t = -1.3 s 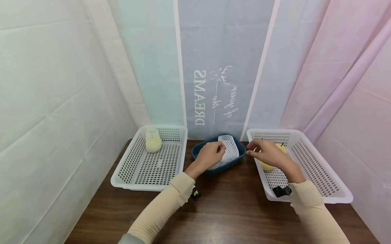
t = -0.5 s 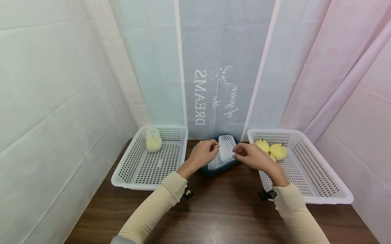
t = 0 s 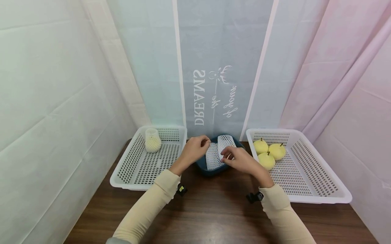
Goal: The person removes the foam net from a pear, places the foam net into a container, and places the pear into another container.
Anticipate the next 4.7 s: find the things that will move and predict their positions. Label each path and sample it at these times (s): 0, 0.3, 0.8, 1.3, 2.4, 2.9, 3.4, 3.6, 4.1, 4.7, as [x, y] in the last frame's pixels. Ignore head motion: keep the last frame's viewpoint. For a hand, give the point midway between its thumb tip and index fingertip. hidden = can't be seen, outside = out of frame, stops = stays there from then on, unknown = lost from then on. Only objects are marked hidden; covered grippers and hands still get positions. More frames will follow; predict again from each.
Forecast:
left hand: [213, 143] [209, 140] [204, 137] [197, 133] [181, 133] [173, 133] [167, 133] [165, 132] [160, 132] [154, 135]
right hand: [225, 159] [216, 160] [205, 161] [199, 159] [190, 155] [188, 155] [187, 154] stops

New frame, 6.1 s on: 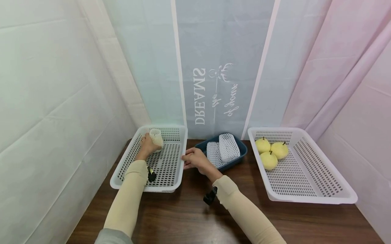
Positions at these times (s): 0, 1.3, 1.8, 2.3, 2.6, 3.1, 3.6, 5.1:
yellow pear: [156, 144] [158, 144] [158, 143] [159, 142] [161, 141] [163, 140] [164, 139] [169, 137]
white foam net: [156, 138] [159, 139] [159, 139] [161, 137] [163, 137] [165, 136] [165, 136] [169, 134]
left hand: [156, 141] [160, 144] [160, 143] [161, 141] [163, 141] [165, 141] [166, 140] [171, 137]

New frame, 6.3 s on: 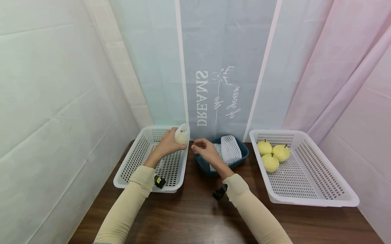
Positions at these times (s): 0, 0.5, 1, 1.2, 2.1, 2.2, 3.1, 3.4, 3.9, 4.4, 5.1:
yellow pear: [181, 137] [185, 138] [187, 139] [188, 140] [195, 144] [196, 143] [203, 147] [205, 150] [208, 155] [211, 160] [215, 167]
white foam net: [181, 134] [186, 136] [188, 137] [189, 137] [196, 140] [197, 140] [205, 144] [206, 146] [209, 151] [212, 158] [215, 165]
left hand: [185, 138] [189, 140] [192, 141] [194, 140] [198, 142] [198, 142] [205, 148] [208, 150] [210, 154] [213, 160] [216, 166]
right hand: [195, 145] [196, 143] [197, 144] [198, 144] [206, 143] [207, 144] [215, 148] [217, 151] [220, 155] [224, 161] [228, 169]

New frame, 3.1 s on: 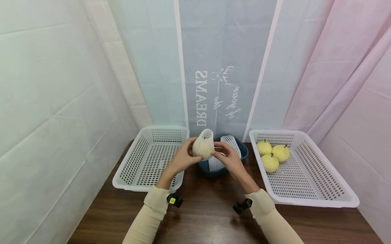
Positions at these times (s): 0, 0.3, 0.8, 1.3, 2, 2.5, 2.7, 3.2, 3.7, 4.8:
yellow pear: [203, 148] [205, 150] [207, 155] [211, 161] [214, 168] [216, 175] [216, 177] [216, 183] [218, 190] [218, 190]
white foam net: [204, 144] [205, 147] [208, 152] [211, 158] [215, 165] [216, 172] [217, 174] [216, 181] [218, 187] [218, 187]
left hand: [205, 148] [207, 150] [210, 154] [213, 160] [216, 167] [218, 174] [218, 176] [218, 183] [220, 190] [221, 190]
right hand: [214, 149] [217, 151] [220, 155] [223, 162] [227, 169] [228, 176] [228, 177] [227, 183] [229, 189] [229, 189]

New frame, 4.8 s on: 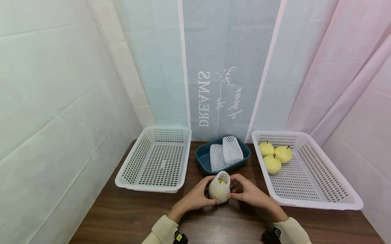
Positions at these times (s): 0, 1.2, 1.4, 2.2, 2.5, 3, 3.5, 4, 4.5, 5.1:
right hand: [230, 190] [225, 180] [225, 184] [224, 190] [225, 191] [225, 191] [225, 189] [224, 192] [223, 189] [222, 187]

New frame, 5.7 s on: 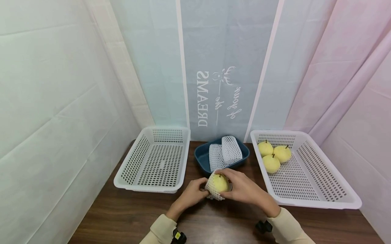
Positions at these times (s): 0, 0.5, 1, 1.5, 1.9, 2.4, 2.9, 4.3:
yellow pear: [219, 184] [220, 182] [221, 181] [222, 178] [223, 175] [225, 173] [227, 169] [237, 157]
white foam net: [213, 189] [213, 187] [213, 186] [213, 185] [214, 185] [215, 185] [215, 183] [215, 174]
left hand: [215, 191] [214, 189] [214, 188] [213, 188] [214, 188] [215, 187] [214, 184] [212, 179]
right hand: [220, 185] [221, 184] [221, 182] [223, 180] [224, 177] [226, 175] [229, 170] [239, 157]

